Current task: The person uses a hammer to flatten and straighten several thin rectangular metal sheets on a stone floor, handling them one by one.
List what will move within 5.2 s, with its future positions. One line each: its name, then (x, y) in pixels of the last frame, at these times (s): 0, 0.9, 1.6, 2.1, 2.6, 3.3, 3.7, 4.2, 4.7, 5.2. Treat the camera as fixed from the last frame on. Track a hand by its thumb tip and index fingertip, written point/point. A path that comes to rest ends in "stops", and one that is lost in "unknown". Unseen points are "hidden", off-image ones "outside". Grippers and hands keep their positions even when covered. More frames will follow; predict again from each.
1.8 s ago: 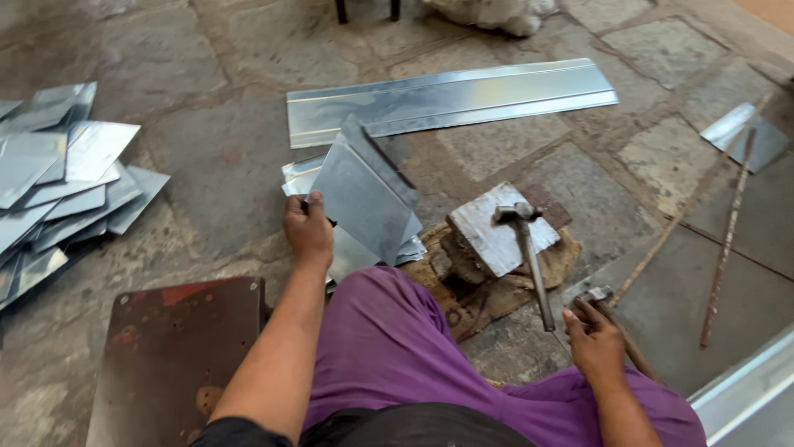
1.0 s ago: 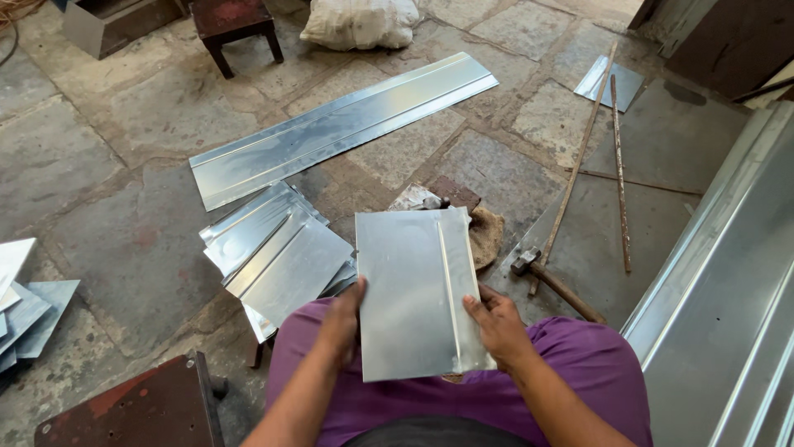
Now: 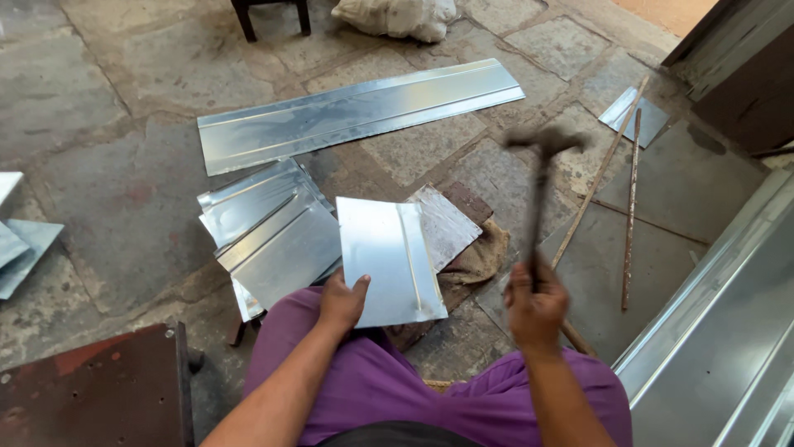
small ridged rectangular metal sheet: (387, 261) (390, 252) (390, 251) (392, 247) (391, 243) (389, 239) (389, 235) (388, 232) (386, 230) (383, 226)
ball-peen hammer with metal handle: (538, 205) (586, 128) (631, 153) (531, 180) (464, 243) (485, 239) (629, 268) (669, 207) (527, 218) (461, 267)
left hand: (365, 276)/(356, 270) (368, 266)/(352, 250) (366, 265)/(350, 251) (365, 258)/(352, 249) (365, 255)/(352, 247) (363, 248)/(350, 242) (362, 244)/(348, 238) (358, 241)/(346, 236) (354, 235)/(345, 233) (351, 234)/(342, 231)
right hand: (514, 265)/(514, 250) (544, 193)/(560, 178) (554, 219)/(565, 212) (520, 232)/(536, 215) (468, 278)/(480, 259) (482, 275)/(496, 254) (526, 273)/(540, 259) (583, 258)/(602, 235) (519, 269)/(528, 254) (468, 302)/(479, 282)

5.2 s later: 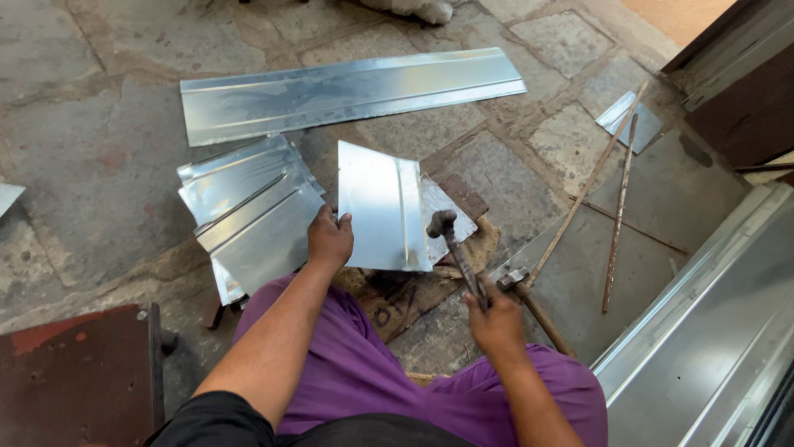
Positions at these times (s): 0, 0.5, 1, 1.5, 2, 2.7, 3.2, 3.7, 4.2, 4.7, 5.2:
small ridged rectangular metal sheet: (381, 209) (380, 209) (378, 214) (372, 227) (380, 248) (372, 249) (389, 252) (396, 255) (402, 253) (401, 253) (410, 201)
ball-peen hammer with metal handle: (460, 258) (506, 271) (471, 286) (496, 280) (550, 218) (469, 241) (665, 202) (451, 216) (487, 228) (542, 193) (519, 322)
left hand: (347, 215)/(338, 211) (346, 215)/(336, 211) (345, 219)/(333, 214) (353, 243)/(341, 234) (358, 253)/(342, 242) (349, 250)/(340, 243) (375, 258)/(337, 228) (377, 260)/(345, 231) (380, 260)/(348, 230) (377, 255)/(353, 237) (385, 196)/(375, 209)
right hand: (464, 294)/(477, 275) (489, 299)/(499, 283) (476, 320)/(486, 299) (493, 315)/(490, 316) (521, 249)/(527, 244) (465, 266)/(470, 260) (607, 257)/(623, 234) (459, 248)/(472, 226) (473, 251)/(481, 241) (510, 238)/(519, 221) (514, 311)/(516, 327)

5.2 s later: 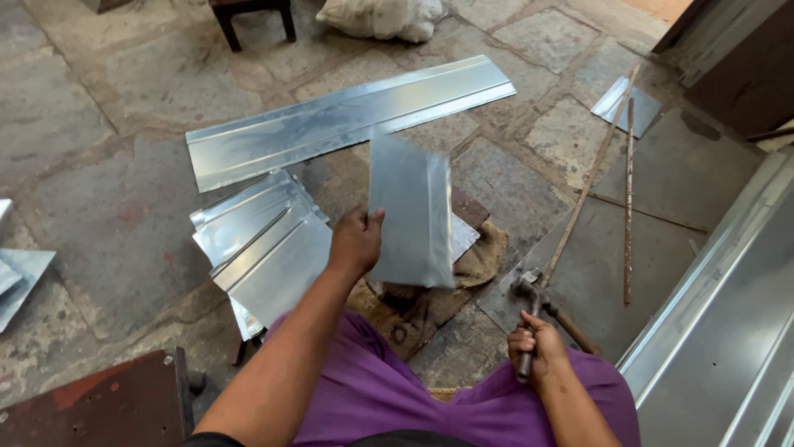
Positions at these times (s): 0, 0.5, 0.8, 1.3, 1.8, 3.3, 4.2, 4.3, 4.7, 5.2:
small ridged rectangular metal sheet: (409, 214) (402, 227) (399, 227) (389, 235) (383, 226) (400, 259) stops
ball-peen hammer with metal handle: (531, 320) (522, 318) (518, 317) (675, 288) (499, 243) (729, 275) (598, 221) (492, 224) (636, 130) (505, 180)
left hand: (381, 214)/(374, 226) (333, 233)/(314, 234) (379, 253)/(362, 252) (375, 254)/(360, 259) (373, 248)/(348, 255) (378, 269)/(348, 250) stops
right hand: (524, 310)/(529, 325) (512, 312)/(517, 325) (504, 318)/(509, 328) (726, 291)/(680, 278) (498, 273)/(498, 288) outside/(723, 296) (552, 251)/(539, 234) (485, 244)/(482, 250) (589, 196)/(586, 173) (506, 218)/(509, 215)

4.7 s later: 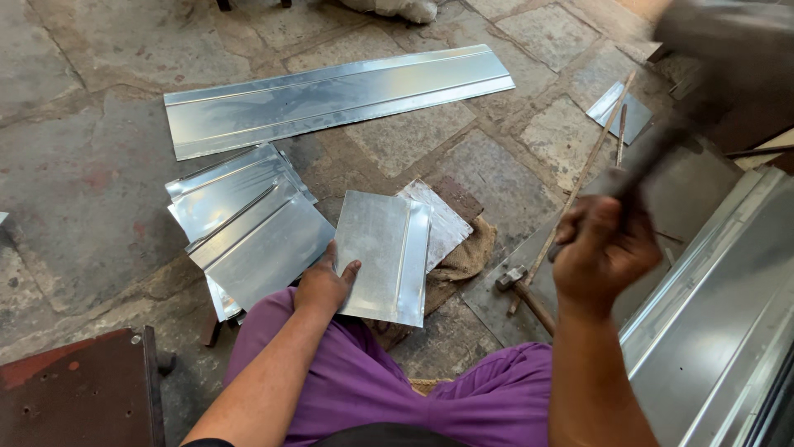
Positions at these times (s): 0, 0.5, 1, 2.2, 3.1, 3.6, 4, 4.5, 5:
ball-peen hammer with metal handle: (658, 149) (503, 184) (456, 237) (530, 241) (499, 203) (546, 244) (665, 181) (495, 207) (450, 256)
right hand: (601, 214)/(596, 187) (501, 224)/(503, 221) (457, 268)/(461, 264) (502, 264)/(501, 274) (502, 247)/(509, 240) (512, 243)/(517, 233) (637, 208)/(618, 201) (492, 234)/(494, 231) (451, 271)/(460, 267)

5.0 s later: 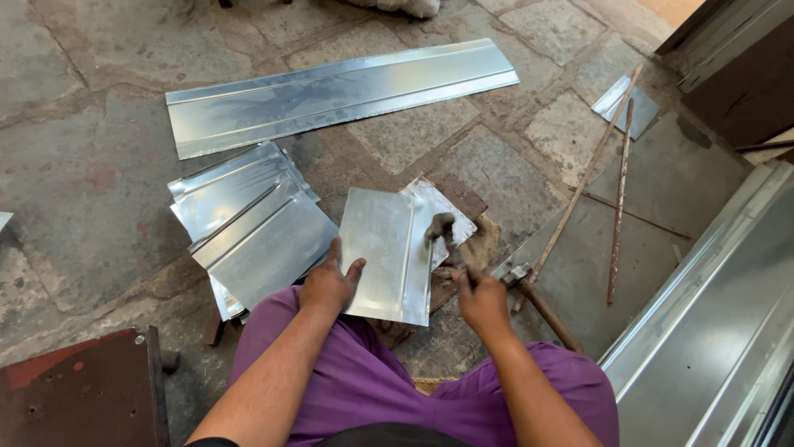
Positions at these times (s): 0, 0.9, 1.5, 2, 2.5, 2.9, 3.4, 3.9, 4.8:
ball-peen hammer with metal handle: (455, 252) (593, 165) (516, 195) (464, 249) (597, 255) (631, 160) (498, 203) (450, 254) (546, 187)
right hand: (456, 267)/(465, 263) (569, 211)/(559, 228) (511, 228)/(518, 217) (461, 268)/(469, 260) (523, 258)/(525, 242) (587, 217)/(590, 202) (495, 239)/(498, 232) (462, 267)/(469, 258) (538, 236)/(539, 234)

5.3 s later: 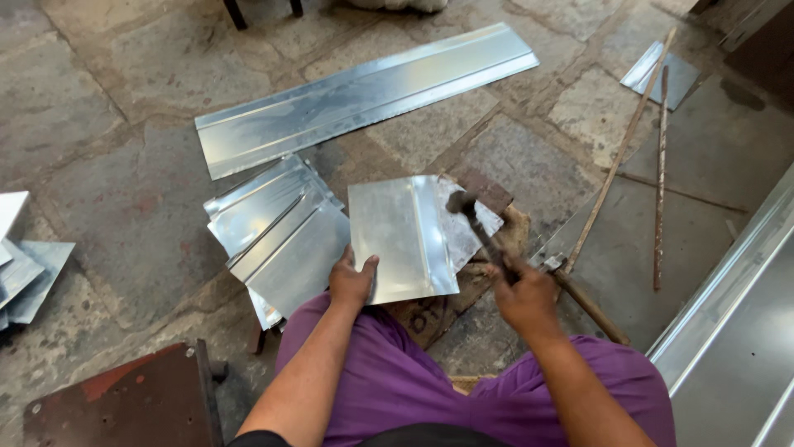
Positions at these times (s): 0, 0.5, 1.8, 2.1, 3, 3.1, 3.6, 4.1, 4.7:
ball-peen hammer with metal handle: (484, 236) (509, 242) (608, 241) (512, 204) (656, 214) (564, 244) (630, 188) (542, 179) (509, 200)
right hand: (490, 265)/(497, 256) (505, 265)/(506, 256) (549, 252)/(549, 243) (509, 238)/(521, 223) (590, 251)/(599, 224) (529, 261)/(535, 246) (577, 241)/(582, 215) (537, 225)/(544, 206) (514, 240)/(525, 215)

